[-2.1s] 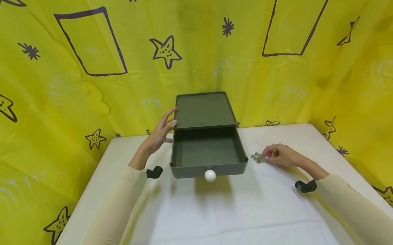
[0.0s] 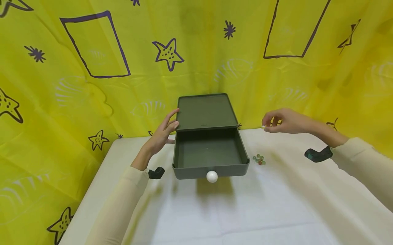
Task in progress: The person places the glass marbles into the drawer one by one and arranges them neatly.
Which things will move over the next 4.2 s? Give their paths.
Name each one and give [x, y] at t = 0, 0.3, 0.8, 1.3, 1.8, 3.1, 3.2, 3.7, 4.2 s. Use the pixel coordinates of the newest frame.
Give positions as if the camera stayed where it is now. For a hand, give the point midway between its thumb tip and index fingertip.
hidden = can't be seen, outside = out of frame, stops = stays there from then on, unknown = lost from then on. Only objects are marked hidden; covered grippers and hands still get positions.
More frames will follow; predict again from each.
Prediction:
pale glass marble: [263, 127] [264, 119] [263, 102] [251, 98] [235, 105] [190, 134] [188, 136] [186, 139] [187, 143]
right hand: [268, 130] [270, 122] [269, 104] [257, 100] [241, 107] [195, 136] [193, 137] [191, 140] [191, 141]

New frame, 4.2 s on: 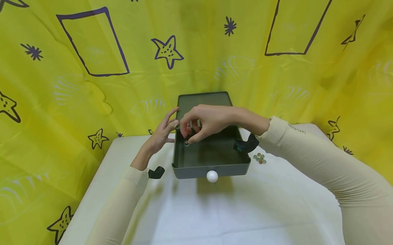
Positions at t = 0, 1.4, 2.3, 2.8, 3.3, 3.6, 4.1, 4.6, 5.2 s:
right hand: [191, 141] [211, 129] [250, 126] [263, 133] [266, 141] [267, 146] [268, 154] [268, 160] [267, 162]

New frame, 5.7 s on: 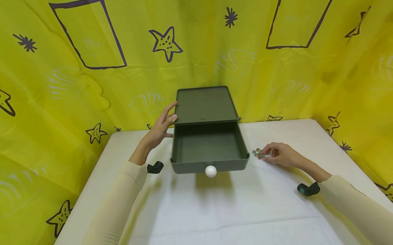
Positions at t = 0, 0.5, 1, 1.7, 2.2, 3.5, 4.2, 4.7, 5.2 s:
green glass marble: [263, 157] [263, 157] [265, 154] [266, 141] [267, 130] [272, 99] [255, 94] [233, 98] [208, 106]
right hand: [267, 158] [268, 158] [269, 156] [270, 143] [271, 132] [277, 102] [260, 97] [237, 100] [213, 108]

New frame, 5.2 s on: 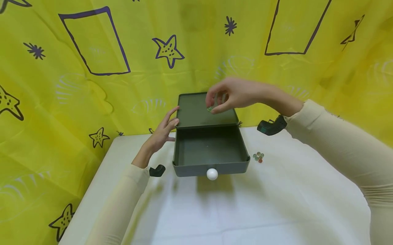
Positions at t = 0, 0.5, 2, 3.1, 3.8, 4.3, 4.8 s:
green glass marble: [209, 110] [191, 123] [190, 158] hidden hidden hidden hidden
right hand: [214, 111] [195, 125] [188, 133] [220, 112] [252, 113] [265, 120] [265, 132]

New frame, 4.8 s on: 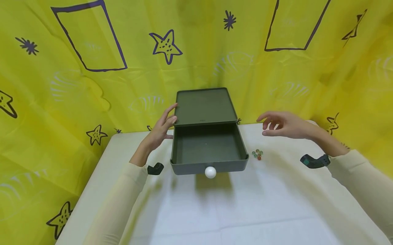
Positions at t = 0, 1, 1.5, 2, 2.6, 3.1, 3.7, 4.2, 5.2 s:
green glass marble: [261, 152] [261, 152] [261, 152] [261, 152] [261, 152] [263, 151] [265, 144] [265, 137] [270, 110]
right hand: [264, 129] [264, 146] [264, 151] [264, 154] [265, 154] [267, 153] [267, 146] [268, 139] [274, 113]

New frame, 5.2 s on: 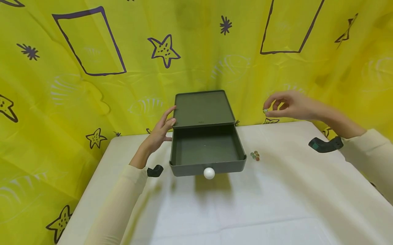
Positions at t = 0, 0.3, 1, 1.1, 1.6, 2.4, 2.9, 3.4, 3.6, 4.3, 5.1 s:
green glass marble: [265, 111] [264, 103] [252, 100] [248, 101] [231, 107] [199, 120] [184, 132] [181, 136] [181, 136] [185, 164] hidden
right hand: [270, 114] [269, 105] [256, 102] [253, 103] [236, 108] [203, 123] [187, 134] [184, 137] [184, 137] [182, 134] [195, 120]

